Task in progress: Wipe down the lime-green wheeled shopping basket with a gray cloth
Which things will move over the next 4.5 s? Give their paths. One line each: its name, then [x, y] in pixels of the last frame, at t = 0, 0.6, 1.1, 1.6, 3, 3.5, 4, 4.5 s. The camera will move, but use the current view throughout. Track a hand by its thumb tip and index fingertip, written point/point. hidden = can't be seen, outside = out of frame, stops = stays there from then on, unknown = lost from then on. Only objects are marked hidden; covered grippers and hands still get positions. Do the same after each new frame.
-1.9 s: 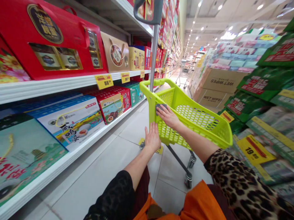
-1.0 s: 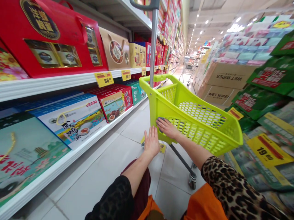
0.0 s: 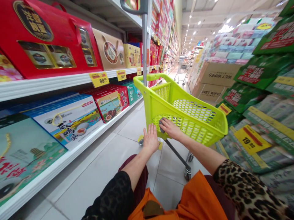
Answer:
gray cloth: [163, 125] [170, 132] [174, 128] [181, 122] [205, 132] [199, 134] [191, 142] [180, 128]
left hand: [156, 139]/[155, 126] [161, 142]/[160, 128] [169, 144]/[169, 130] [176, 148]/[176, 133] [192, 156]/[192, 141] [188, 152]/[189, 136] [177, 148]/[177, 133] [172, 145]/[172, 131]
right hand: [165, 129]/[160, 125] [171, 138]/[166, 135] [177, 135]/[171, 132] [185, 129]/[177, 124] [211, 139]/[202, 133] [204, 141]/[195, 135] [194, 149]/[186, 145] [182, 135]/[175, 131]

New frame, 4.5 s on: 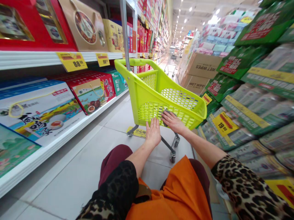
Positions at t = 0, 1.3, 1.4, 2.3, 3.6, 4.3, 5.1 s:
lime-green wheeled shopping basket: [162, 98] [162, 100] [162, 101] [165, 101] [162, 94] [165, 90] [167, 89]
gray cloth: [165, 117] [149, 109] [150, 114] [139, 111] [163, 98] [168, 92] [164, 87]
left hand: [157, 132]/[157, 119] [143, 128]/[141, 116] [141, 129]/[139, 116] [135, 128]/[132, 116] [142, 92]/[146, 83] [162, 98]/[165, 88] [155, 86]/[156, 75]
right hand: [167, 123]/[160, 119] [150, 116]/[144, 113] [151, 122]/[146, 120] [142, 117]/[136, 114] [167, 103]/[161, 99] [172, 98]/[168, 88] [167, 92]/[165, 81]

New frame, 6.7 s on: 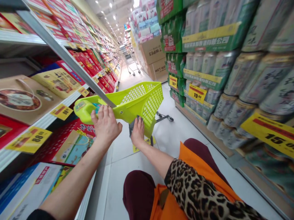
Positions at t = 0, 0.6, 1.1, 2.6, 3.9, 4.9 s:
lime-green wheeled shopping basket: [131, 109] [130, 107] [130, 106] [117, 113] [111, 111] [109, 115]
gray cloth: [133, 126] [136, 125] [138, 127] [116, 105] [113, 106] [110, 102]
left hand: [120, 122]/[111, 105] [121, 121]/[112, 104] [121, 121]/[112, 104] [108, 121]/[101, 101] [117, 117]/[109, 99] [115, 116]/[103, 100]
right hand: [136, 129]/[136, 119] [137, 131]/[139, 119] [140, 133]/[140, 122] [124, 110]/[112, 99] [115, 107]/[108, 99] [115, 104]/[108, 97]

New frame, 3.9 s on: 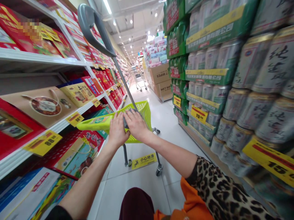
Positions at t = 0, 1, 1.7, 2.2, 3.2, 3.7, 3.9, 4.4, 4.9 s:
lime-green wheeled shopping basket: [125, 124] [123, 127] [120, 129] [119, 131] [140, 120] [139, 120] [137, 121] stops
gray cloth: [127, 120] [126, 116] [125, 120] [127, 119] [162, 101] [145, 109] [153, 104] [142, 107] [135, 111]
left hand: [128, 129]/[124, 113] [127, 129]/[120, 114] [122, 130]/[117, 118] [109, 132]/[104, 120] [136, 122]/[133, 109] [137, 122]/[132, 109] [137, 123]/[133, 109] [134, 124]/[131, 110] [131, 124]/[130, 111]
right hand: [129, 121]/[124, 113] [129, 119]/[124, 112] [127, 120]/[123, 116] [128, 118]/[126, 118] [165, 102]/[159, 99] [148, 112]/[141, 106] [157, 107]/[151, 100] [145, 109]/[139, 104] [137, 112]/[132, 108]

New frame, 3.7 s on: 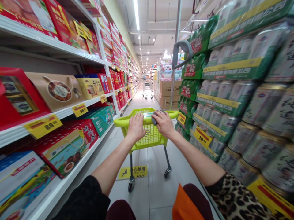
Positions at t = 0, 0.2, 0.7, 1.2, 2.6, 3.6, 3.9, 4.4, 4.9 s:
gray cloth: [155, 119] [164, 117] [153, 117] [146, 119] [146, 116] [150, 115] [165, 112] [147, 117] [140, 116]
left hand: [144, 129]/[143, 115] [144, 130]/[144, 116] [141, 130]/[142, 117] [138, 130]/[141, 117] [132, 129]/[132, 120] stops
right hand: [158, 123]/[152, 115] [166, 119]/[162, 112] [155, 119]/[151, 113] [148, 120]/[143, 115] [144, 116]/[144, 114] [147, 118]/[147, 113] [164, 112]/[163, 111] [145, 118]/[144, 114] [137, 123]/[136, 116]

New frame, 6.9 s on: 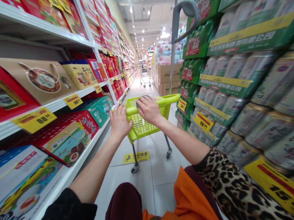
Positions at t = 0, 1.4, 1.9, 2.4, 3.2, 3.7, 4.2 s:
gray cloth: [140, 103] [152, 103] [162, 104] [166, 105] hidden hidden hidden
left hand: [131, 119]/[127, 107] [143, 121]/[141, 107] [145, 123]/[140, 107] [150, 123]/[146, 108] [159, 125]/[157, 109] [162, 125]/[160, 109] [155, 123]/[151, 110]
right hand: [138, 108]/[135, 101] [152, 101]/[149, 100] [145, 107]/[144, 103] [148, 109]/[146, 105] [164, 105]/[165, 105] [174, 102]/[173, 98] [166, 105]/[166, 103]

